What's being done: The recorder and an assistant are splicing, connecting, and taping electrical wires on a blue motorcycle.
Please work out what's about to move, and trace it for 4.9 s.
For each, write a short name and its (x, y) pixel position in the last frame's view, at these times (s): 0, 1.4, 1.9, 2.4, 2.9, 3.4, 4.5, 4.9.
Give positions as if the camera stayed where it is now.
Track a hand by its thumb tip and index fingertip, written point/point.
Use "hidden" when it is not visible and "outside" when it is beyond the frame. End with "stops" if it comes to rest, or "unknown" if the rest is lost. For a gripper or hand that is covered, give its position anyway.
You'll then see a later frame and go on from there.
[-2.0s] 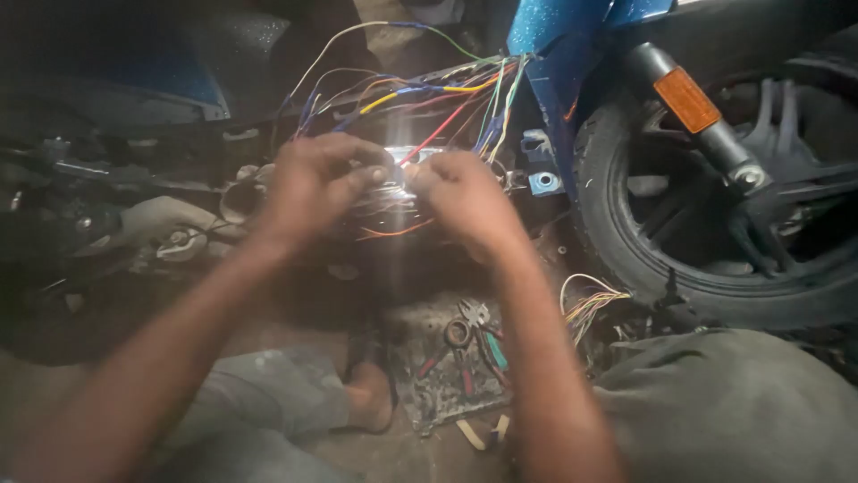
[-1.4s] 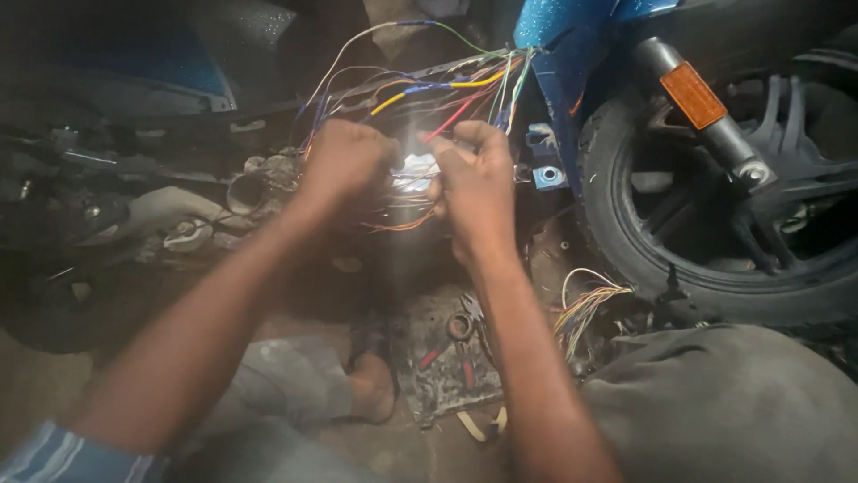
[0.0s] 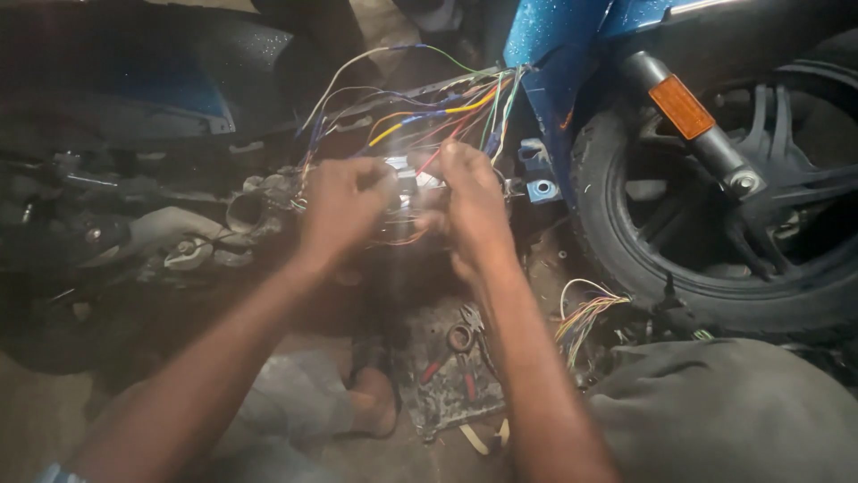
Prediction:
left hand: (392, 179)/(393, 175) (401, 185)/(401, 183) (415, 182)/(402, 164) (416, 165)/(410, 179) (409, 166)/(416, 164) (421, 203)/(420, 179) (402, 177)/(406, 164) (396, 186)/(406, 163)
right hand: (451, 146)/(440, 149) (422, 196)/(425, 200) (467, 130)/(427, 158) (432, 187)/(455, 161) (429, 186)/(438, 170) (421, 174)/(444, 152) (427, 187)/(455, 161) (422, 191)/(447, 165)

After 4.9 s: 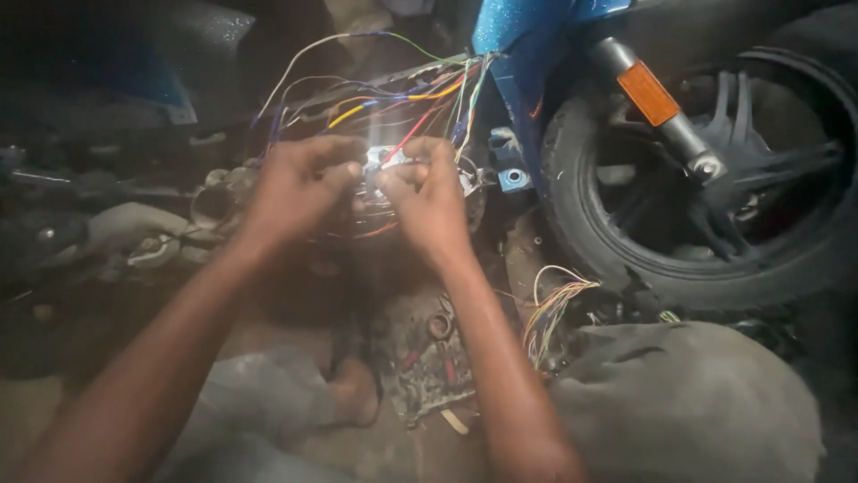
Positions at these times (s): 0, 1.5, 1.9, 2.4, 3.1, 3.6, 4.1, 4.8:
left hand: (355, 174)/(364, 149) (359, 162)/(353, 153) (384, 205)/(380, 179) (361, 183)/(365, 191) (358, 198)/(364, 182) (348, 235)/(361, 193) (316, 237)/(333, 199) (332, 235)/(328, 206)
right hand: (383, 178)/(408, 149) (385, 167)/(385, 151) (388, 171)/(385, 161) (383, 169)/(382, 159) (365, 176)/(376, 165) (370, 188)/(377, 173) (370, 181)/(376, 170) (392, 176)/(411, 157)

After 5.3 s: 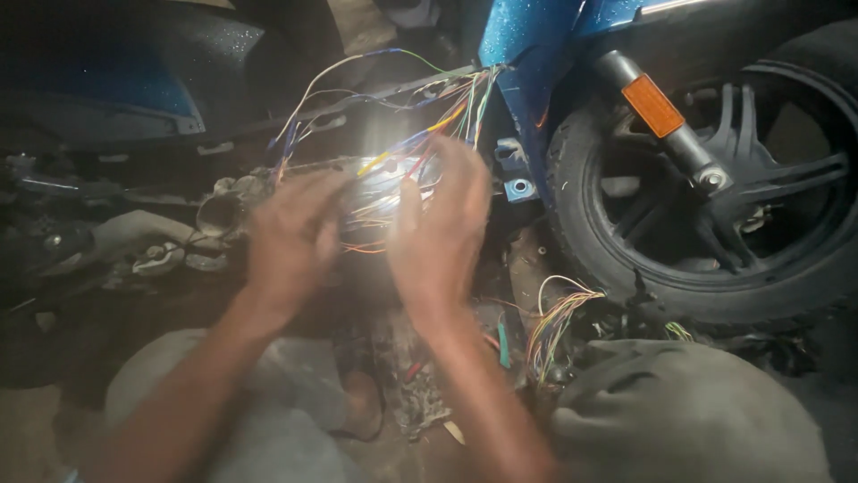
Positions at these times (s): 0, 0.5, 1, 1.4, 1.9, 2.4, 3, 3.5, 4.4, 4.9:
multicolored wire harness: (386, 158) (386, 173) (373, 186) (359, 192) (340, 222) (336, 224) (340, 231) (403, 205) (421, 168) (405, 216)
left hand: (335, 208)/(344, 176) (350, 225)/(352, 206) (283, 185)/(295, 159) (283, 193)/(293, 167) (299, 221)/(309, 210) (289, 207)/(293, 202) (254, 181)/(261, 179) (253, 171)/(259, 168) (366, 261)/(359, 178) (400, 270)/(393, 215)
right hand: (411, 182)/(440, 138) (404, 219)/(394, 175) (373, 217)/(389, 180) (355, 201)/(383, 156) (355, 210)/(337, 172) (359, 197)/(323, 154) (356, 207)/(345, 183) (351, 245)/(359, 207) (353, 289)/(364, 214) (445, 215)/(438, 179)

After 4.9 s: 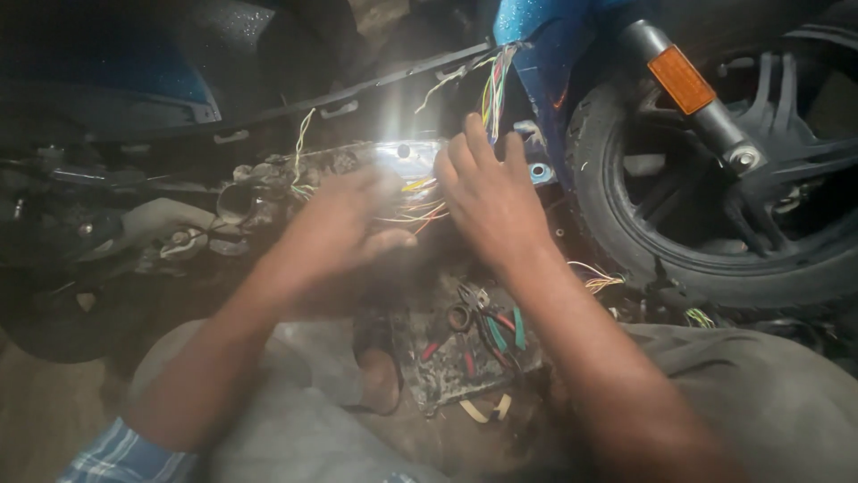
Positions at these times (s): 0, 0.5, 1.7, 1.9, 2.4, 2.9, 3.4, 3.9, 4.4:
multicolored wire harness: (418, 190) (431, 182) (440, 169) (452, 153) (423, 147) (430, 189) (392, 180) (478, 126) (409, 195)
left hand: (410, 242)/(404, 185) (413, 216)/(419, 181) (415, 216)/(422, 187) (424, 211)/(417, 177) (429, 208)/(406, 111) (469, 271)/(466, 230) (537, 313)/(528, 298) (349, 201)/(357, 182) (352, 210)/(354, 191)
right hand: (458, 185)/(451, 148) (460, 175)/(441, 141) outside (593, 108)/(582, 79) (662, 190)/(650, 191) (499, 337)/(501, 341) (490, 312)/(492, 314) (451, 222)/(453, 225) (460, 95)/(461, 97)

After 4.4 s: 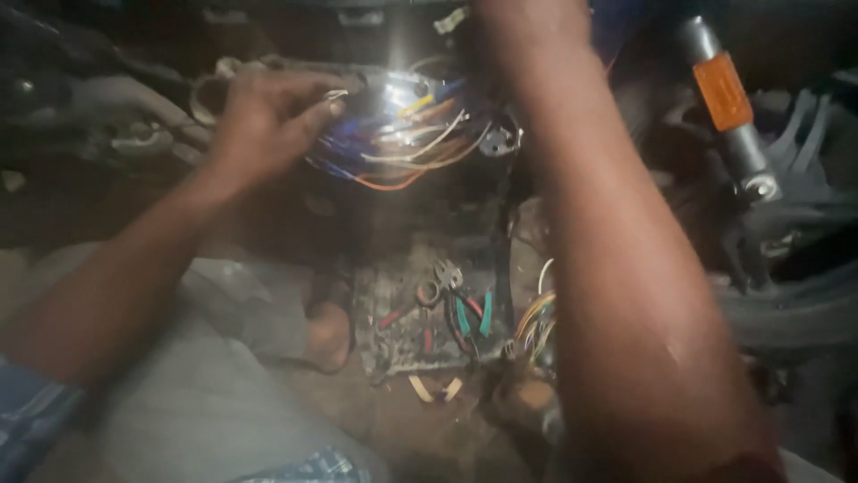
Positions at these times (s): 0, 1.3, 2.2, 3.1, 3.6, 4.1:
multicolored wire harness: (402, 131) (438, 107) (432, 109) (426, 105) (417, 94) (396, 113)
left hand: (337, 108)/(344, 87) (308, 83)/(330, 68) (295, 78)/(298, 55) (267, 63)/(270, 59) (283, 54)/(291, 49) (288, 64)/(291, 69)
right hand: (501, 2)/(501, 8) (347, 156)/(363, 120) (341, 123)/(343, 94) (330, 88)/(330, 98) (319, 101)/(324, 79) (388, 280)/(396, 284)

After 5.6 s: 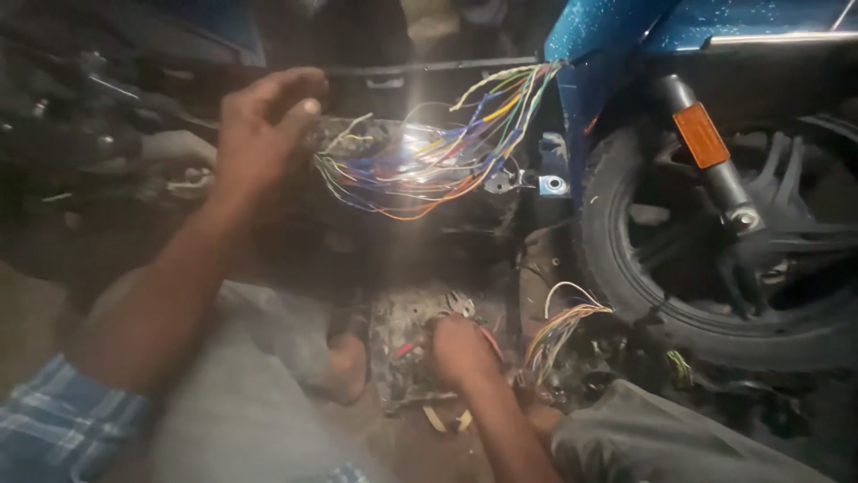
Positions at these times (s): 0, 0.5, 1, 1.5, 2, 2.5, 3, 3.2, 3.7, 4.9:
teal-handled wire cutters: (449, 322) (347, 308) (364, 250) (355, 168) (343, 172) (328, 160) (311, 184) (318, 176) (333, 193) (528, 83)
left hand: (317, 112)/(326, 88) (336, 240)/(360, 250) (303, 126)/(325, 124) (327, 122)/(332, 118) (319, 133)/(323, 124) (315, 134)/(321, 128) (310, 133)/(316, 138) (314, 136)/(321, 139) (321, 134)/(310, 143) (339, 94)/(361, 40)
right hand: (430, 344)/(438, 338) (338, 297)/(371, 272) (360, 256)/(380, 202) (353, 209)/(365, 160) (334, 221)/(365, 146) (343, 196)/(358, 129) (342, 207)/(362, 159) (338, 193)/(350, 157) (325, 174)/(335, 148) (513, 122)/(565, 28)

